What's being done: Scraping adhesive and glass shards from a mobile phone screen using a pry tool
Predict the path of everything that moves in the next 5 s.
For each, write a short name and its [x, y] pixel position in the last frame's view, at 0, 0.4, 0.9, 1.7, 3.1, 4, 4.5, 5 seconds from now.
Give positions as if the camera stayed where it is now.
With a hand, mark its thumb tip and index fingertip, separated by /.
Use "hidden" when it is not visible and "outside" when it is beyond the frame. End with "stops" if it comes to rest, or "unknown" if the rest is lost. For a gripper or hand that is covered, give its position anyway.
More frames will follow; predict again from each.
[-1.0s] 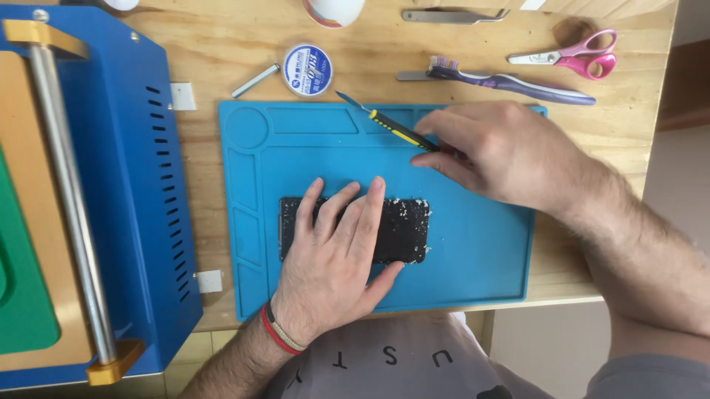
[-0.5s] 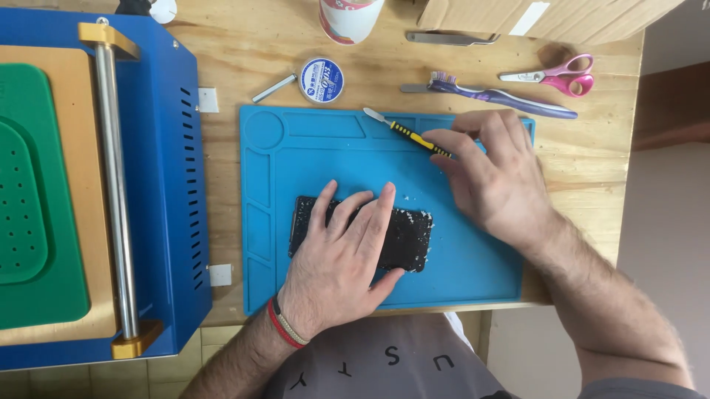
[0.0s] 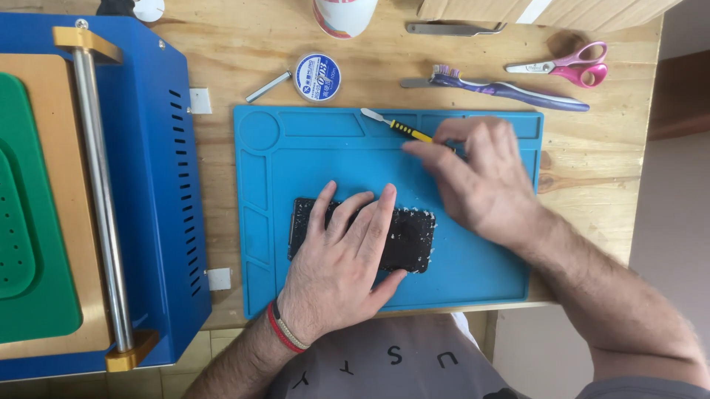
right hand: [441, 152]/[411, 143] [426, 173]/[425, 157] [431, 303]/[451, 199] [409, 336]/[440, 232] [417, 292]/[435, 244] [437, 206]/[455, 157] [477, 193]/[466, 143] [456, 207]/[483, 158]

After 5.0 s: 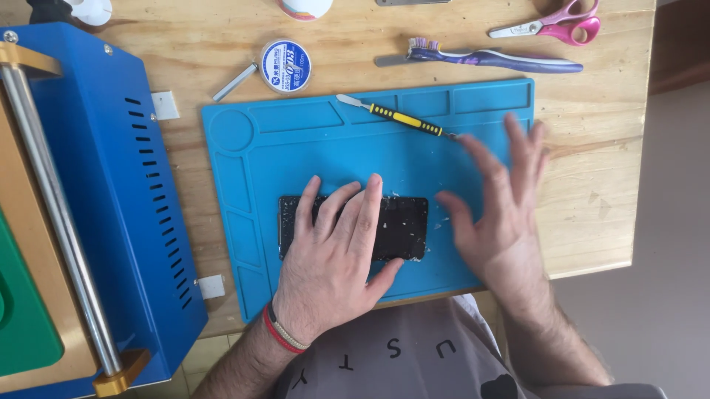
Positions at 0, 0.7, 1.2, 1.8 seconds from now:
left hand: [406, 257]/[378, 180] [386, 259]/[375, 183] [385, 260]/[378, 184] [391, 260]/[386, 186]
right hand: [444, 191]/[465, 138] [489, 199]/[471, 163] [412, 270]/[416, 198] [442, 242]/[464, 196]

